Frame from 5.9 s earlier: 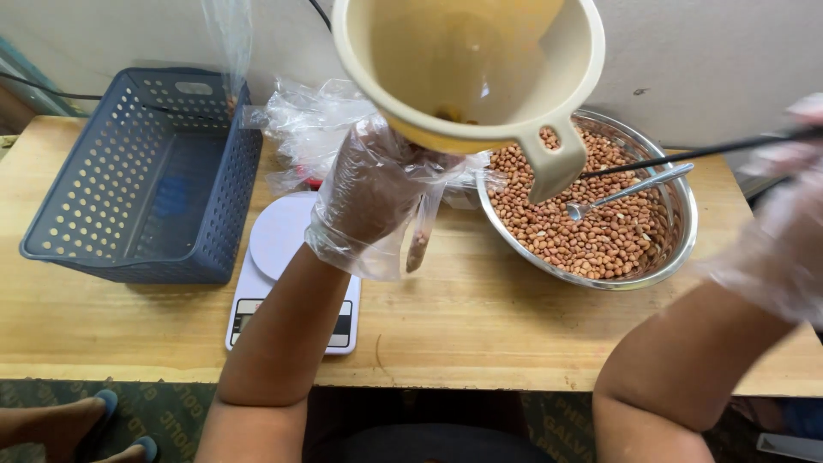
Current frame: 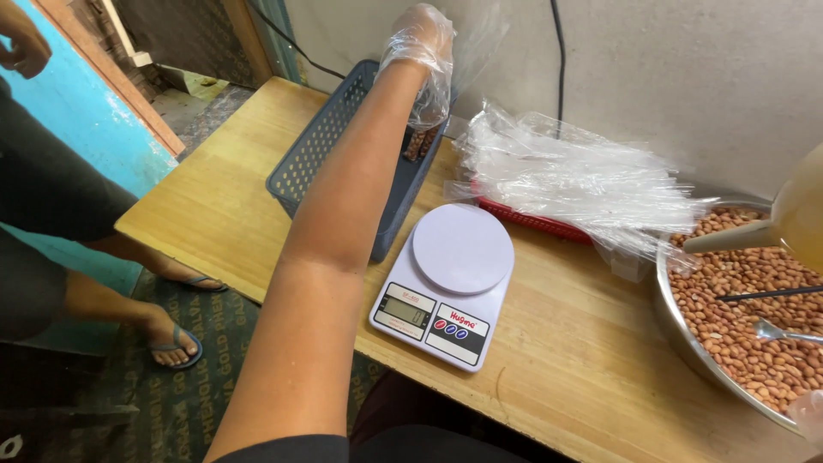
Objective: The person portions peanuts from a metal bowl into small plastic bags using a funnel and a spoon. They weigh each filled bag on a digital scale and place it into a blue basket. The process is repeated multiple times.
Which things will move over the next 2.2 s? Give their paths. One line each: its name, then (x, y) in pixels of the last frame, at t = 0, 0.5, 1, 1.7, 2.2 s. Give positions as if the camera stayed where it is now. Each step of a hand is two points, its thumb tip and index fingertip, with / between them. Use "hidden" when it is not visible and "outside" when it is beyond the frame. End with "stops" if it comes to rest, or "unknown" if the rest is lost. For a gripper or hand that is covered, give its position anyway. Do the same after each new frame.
beige plastic funnel: hidden hidden outside outside (822, 252)
narrow clear bag of peanuts: (422, 126) (444, 109) stops
left hand: (442, 61)/(431, 48) (480, 30)/(449, 48) (642, 109)/(614, 95) (737, 443)/(749, 379) (715, 431)/(733, 368)

